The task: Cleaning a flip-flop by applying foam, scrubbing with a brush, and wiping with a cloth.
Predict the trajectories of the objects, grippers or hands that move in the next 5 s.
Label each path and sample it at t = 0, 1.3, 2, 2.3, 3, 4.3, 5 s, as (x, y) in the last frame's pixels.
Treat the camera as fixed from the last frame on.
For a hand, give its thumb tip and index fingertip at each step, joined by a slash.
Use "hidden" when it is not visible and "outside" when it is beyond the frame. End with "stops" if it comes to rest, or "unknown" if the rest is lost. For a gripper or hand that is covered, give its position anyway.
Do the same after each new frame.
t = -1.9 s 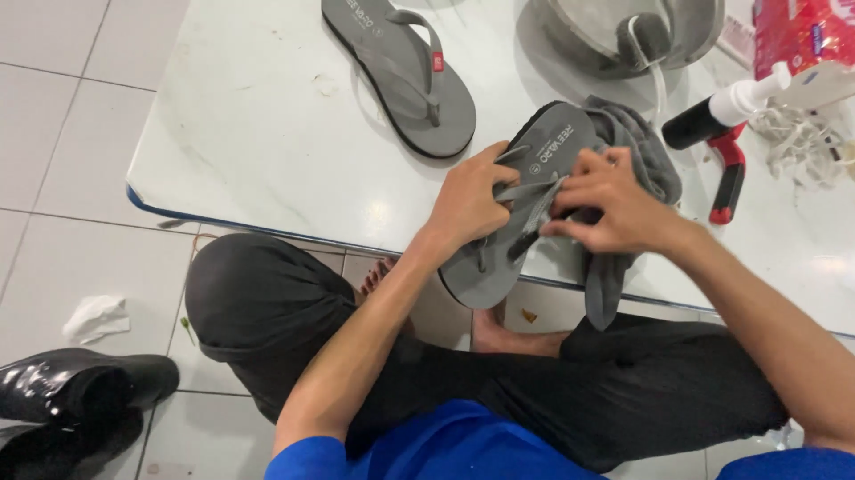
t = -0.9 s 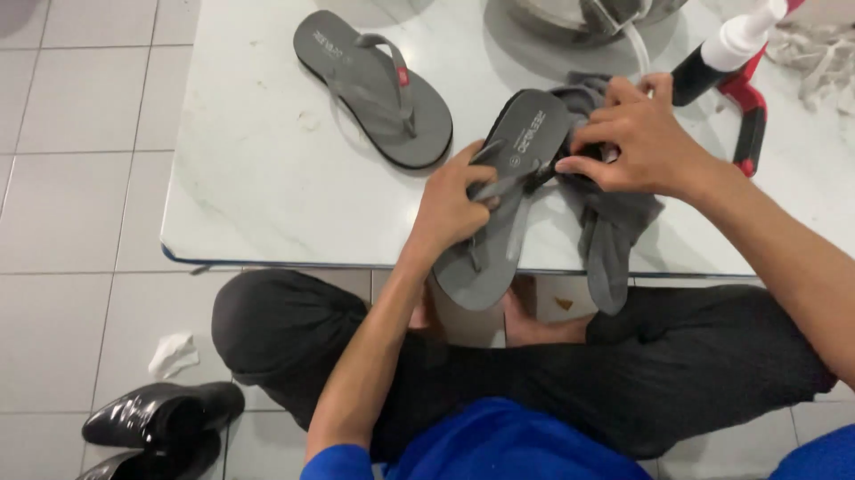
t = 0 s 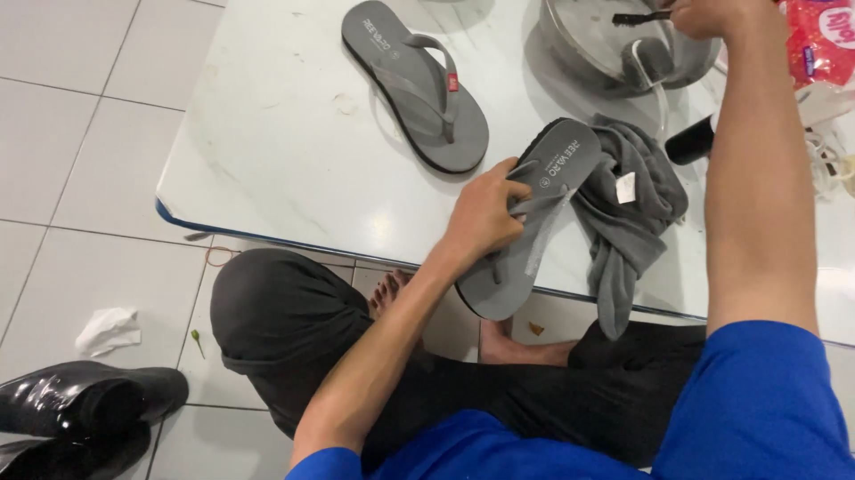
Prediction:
small black brush: (657, 16) (692, 80) (573, 189) (579, 176) (576, 180) (574, 179) (565, 191)
left hand: (514, 225)/(523, 208) (508, 211)/(519, 198) (506, 213)/(510, 204) stops
right hand: (697, 32)/(668, 7) (749, 107)/(739, 99) (596, 184)/(589, 178) (594, 185)/(587, 182) (591, 180)/(584, 175) (590, 186)/(581, 185) (576, 200)/(573, 206)

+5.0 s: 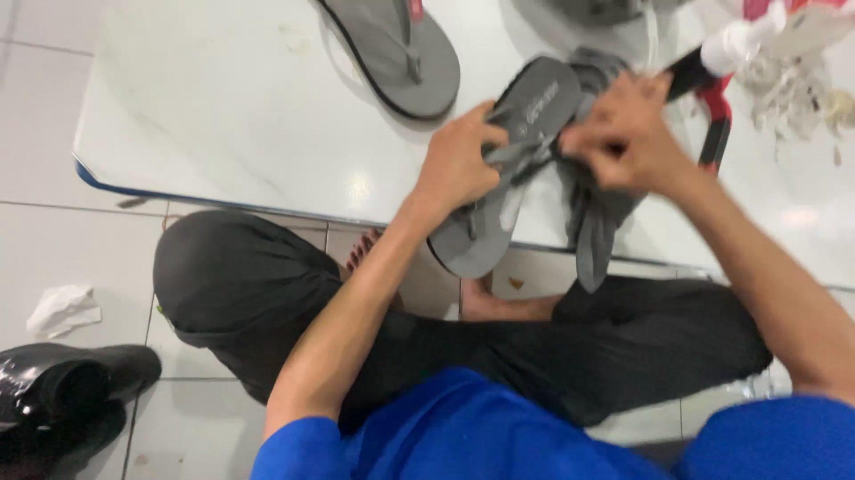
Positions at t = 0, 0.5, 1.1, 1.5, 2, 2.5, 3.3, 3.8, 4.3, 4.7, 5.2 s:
gray flip-flop: (506, 165) (498, 165) (485, 171) (483, 177) (490, 171) (482, 161) (483, 162) stops
small black brush: (553, 149) (629, 159) (561, 120) (574, 172) (601, 128) (532, 220) (544, 193) (537, 204) (621, 148) (574, 196) (603, 132)
gray cloth: (604, 187) (604, 187) (558, 149) (579, 184) (624, 170) (566, 162) (551, 186) (564, 159) (610, 187) (588, 176) (614, 139)
left hand: (484, 177)/(498, 162) (483, 171)/(486, 159) (485, 166)/(483, 167) (483, 166)/(477, 168) (490, 162)/(480, 171) (482, 159)/(474, 162) (481, 160)/(474, 165) (479, 160)/(473, 168) (508, 177)/(481, 133) (433, 163)/(511, 119) (466, 214)/(538, 184)
right hand: (565, 159)/(561, 165) (601, 183)/(619, 140) (540, 126)/(544, 120) (556, 181)/(561, 171) (558, 144)/(571, 137) (521, 216)/(501, 200) (551, 193)/(522, 180) (540, 213)/(517, 202) (608, 168)/(608, 141) (578, 224)/(559, 183) (592, 155)/(596, 130)

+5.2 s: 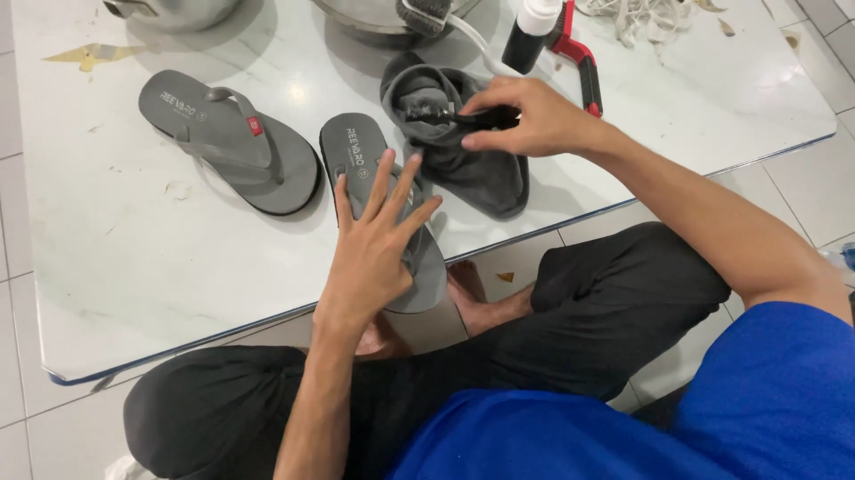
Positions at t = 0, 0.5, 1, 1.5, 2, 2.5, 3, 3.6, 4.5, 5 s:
gray flip-flop: (382, 212) (398, 211) (392, 208) (389, 192) (382, 180) (425, 157) (438, 164) (446, 137) (459, 118) (446, 120)
gray flip-flop: (231, 143) (237, 146) (229, 145) (225, 157) (219, 165) stops
small black brush: (474, 119) (479, 151) (625, 58) (498, 116) (567, 122) (589, 52) (590, 58) (588, 58) hidden hidden
gray cloth: (461, 140) (449, 134) (517, 75) (477, 135) (436, 196) stops
left hand: (392, 255)/(435, 200) (422, 217)/(414, 203) (419, 214)/(411, 197) (401, 173)/(381, 189) (368, 175)/(351, 176) (390, 227)/(340, 156) (397, 222)/(373, 175) (422, 213)/(415, 188) (344, 211)/(301, 167) (365, 244)/(283, 161)
right hand: (475, 145)/(470, 119) (473, 207)/(444, 133) (615, 60)/(586, 48) (490, 136)/(458, 101) (469, 157)/(458, 132) (513, 72)/(495, 72) (517, 75)/(497, 79) (515, 63)/(494, 70) (608, 15)/outside (572, 13)/(583, 48)

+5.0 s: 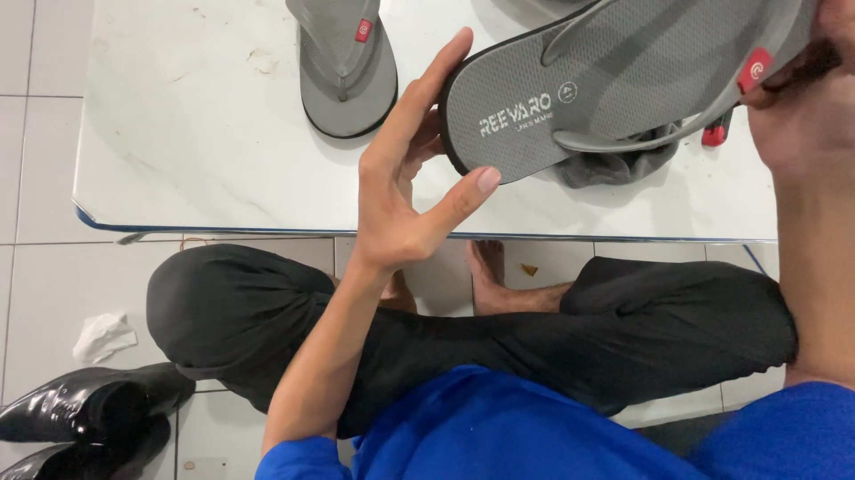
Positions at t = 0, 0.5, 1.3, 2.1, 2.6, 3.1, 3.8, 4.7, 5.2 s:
gray flip-flop: (635, 77) (602, 92) (600, 113) (648, 66) (615, 69) (531, 107) (578, 163) (555, 188) (556, 177)
small black brush: hidden (783, 91) (777, 90) outside outside (802, 142) (770, 157) (704, 149) (693, 130)
left hand: (495, 186)/(456, 50) (534, 168)/(492, 64) (513, 153)/(491, 86) (547, 177)/(540, 79) (524, 171)/(525, 87) (484, 158)/(498, 133) (500, 227)/(508, 222) (524, 167)/(512, 189) (535, 180)/(531, 185)
right hand: (837, 3)/(813, 54) (785, 16)/(775, 58) (775, 14)/(780, 75) outside (822, 20)/outside (718, 179)/(678, 136) (611, 175)/(633, 94) (587, 184)/(585, 58) (584, 169)/(579, 78)

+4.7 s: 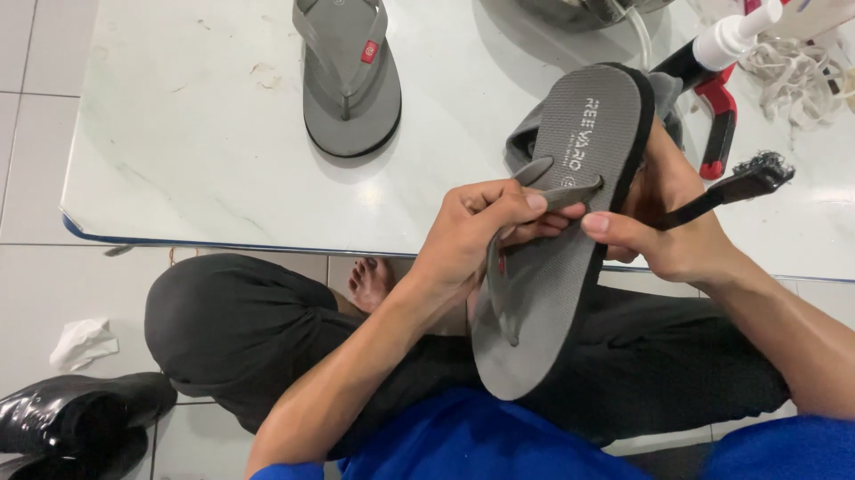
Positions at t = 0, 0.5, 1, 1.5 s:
gray flip-flop: (564, 227) (563, 214) (553, 242) (567, 256)
small black brush: (708, 200) (695, 180) (702, 151) (670, 136)
left hand: (536, 205)/(523, 226) (545, 217)/(539, 221) (536, 215)/(534, 231) (535, 214)/(532, 243)
right hand: (594, 224)/(596, 105) (590, 208)/(587, 121) (592, 203)/(563, 120) (593, 189)/(548, 146)

